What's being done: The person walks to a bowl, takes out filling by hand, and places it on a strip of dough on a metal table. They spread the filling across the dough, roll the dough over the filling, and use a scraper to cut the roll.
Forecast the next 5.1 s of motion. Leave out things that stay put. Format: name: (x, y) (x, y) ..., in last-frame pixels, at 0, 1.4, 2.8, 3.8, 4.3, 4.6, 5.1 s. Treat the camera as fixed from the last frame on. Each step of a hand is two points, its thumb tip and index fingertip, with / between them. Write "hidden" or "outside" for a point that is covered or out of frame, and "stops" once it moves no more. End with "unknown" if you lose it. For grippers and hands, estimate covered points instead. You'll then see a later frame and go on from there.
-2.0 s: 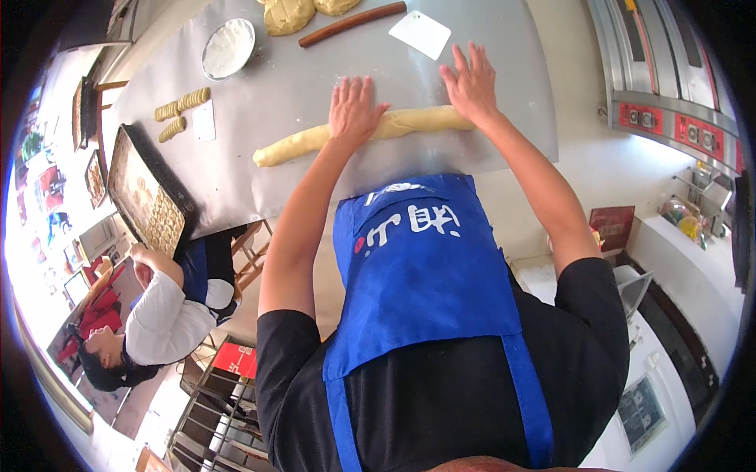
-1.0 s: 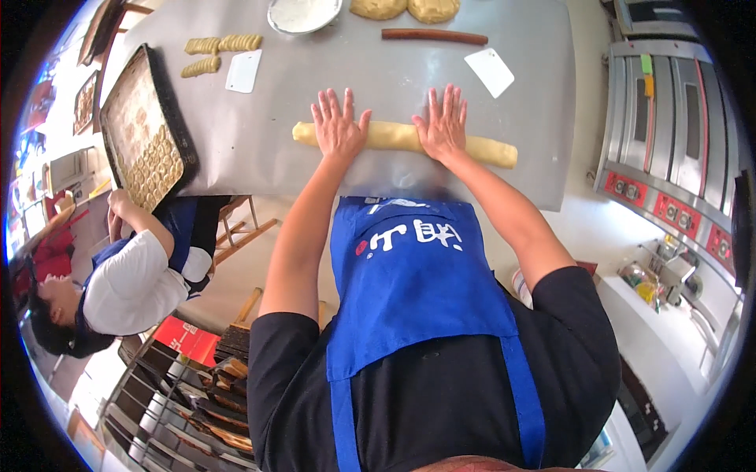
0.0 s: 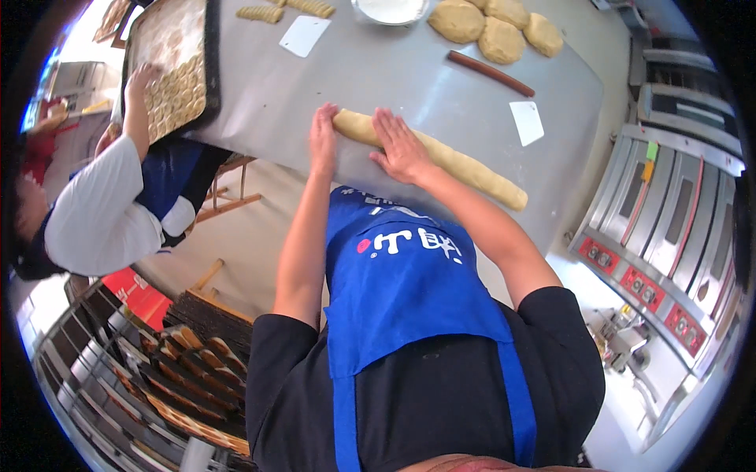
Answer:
long yellow dough roll: (435, 151) (396, 147) (443, 147) (466, 161) (446, 158) (435, 157) (436, 154)
left hand: (319, 113)/(323, 105) (325, 135)/(324, 127) (466, 147)/(470, 118) (541, 199)/(546, 171) unknown
right hand: (371, 157)/(374, 116) (345, 139)/(340, 126) (526, 207)/(536, 208) (541, 224)/(539, 220) (536, 222)/(535, 218) (532, 218)/(528, 218) (527, 215)/(527, 216)

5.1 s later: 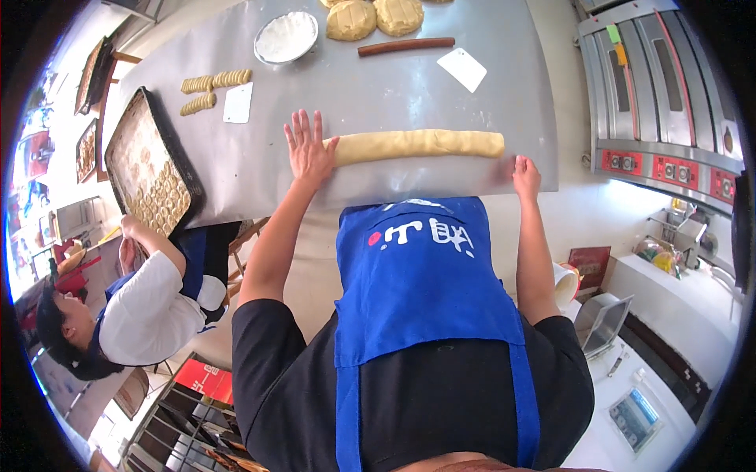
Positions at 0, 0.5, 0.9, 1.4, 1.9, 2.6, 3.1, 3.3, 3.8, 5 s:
long yellow dough roll: (400, 144) (398, 135) (424, 134) (431, 132) (436, 139) (436, 139) (436, 139) (433, 140) (432, 145) (411, 156)
white plastic dough scraper: (462, 68) (462, 68) (462, 68) (462, 68) (462, 68) (492, 89) (518, 139) (551, 136) (554, 137) (459, 119)
left hand: (335, 138)/(316, 113) (413, 158)/(412, 126) (428, 155)/(428, 125) (395, 136)/(372, 119) (407, 153)/(388, 147) (401, 210)/(397, 204) (477, 157)/(467, 135) (512, 156)/(514, 120) (525, 164)/(515, 129) (318, 167)/(313, 169)
right hand: (518, 155)/(520, 156) (418, 150)/(429, 115) (446, 144)/(461, 117) (518, 147)/(528, 138) (532, 110)/(533, 104) (492, 86)/(492, 78) (520, 134)/(523, 135) (556, 130)/(556, 132) (561, 133)/(560, 130) (463, 114)/(465, 110)

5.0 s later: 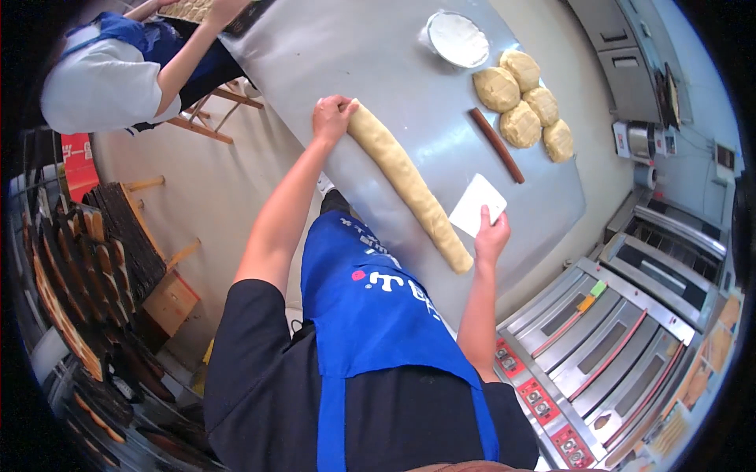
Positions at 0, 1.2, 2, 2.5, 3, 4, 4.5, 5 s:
long yellow dough roll: (410, 184) (399, 174) (394, 173) (382, 163) (397, 180) (397, 178) (407, 192) (414, 194)
white plastic dough scraper: (477, 205) (338, 104) (330, 102) (314, 95) (344, 114) (356, 132) (401, 172) (402, 171)
left hand: (356, 105)/(350, 102) (335, 105)/(332, 104) (334, 106)/(332, 107) (329, 103)/(326, 102) (345, 129)/(339, 113) (370, 166)/(377, 152) (397, 200)/(402, 186) (406, 202)/(411, 191)
right hand: (486, 206)/(487, 206) (355, 106)/(363, 101) (345, 100)/(355, 105) (332, 105)/(342, 109) (348, 106)/(360, 105) (363, 134)/(370, 136) (394, 156)/(400, 150) (398, 168)/(407, 169)

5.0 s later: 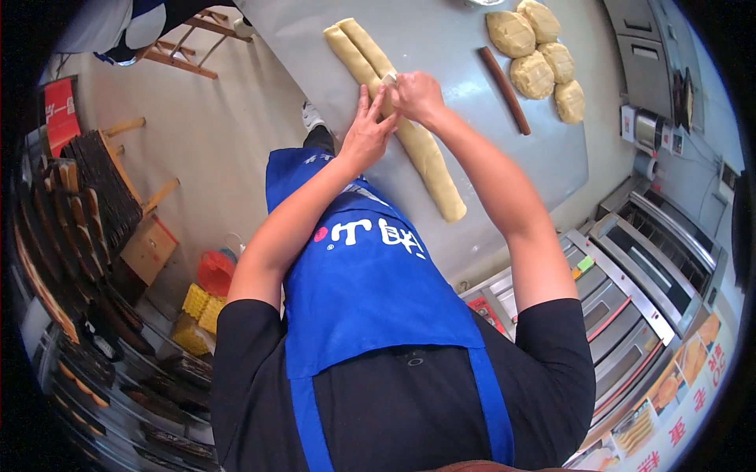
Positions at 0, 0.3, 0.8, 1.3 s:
long yellow dough roll: (404, 119) (394, 104) (406, 128) (407, 130)
white plastic dough scraper: (392, 85) (384, 73) (416, 118) (409, 118)
left hand: (394, 126)/(401, 114) (385, 114)/(392, 104) (409, 155)/(419, 142) (409, 158)/(418, 147)
right hand: (388, 87)/(398, 90) (379, 74)/(390, 78) (407, 105)/(415, 104) (408, 121)/(417, 124)

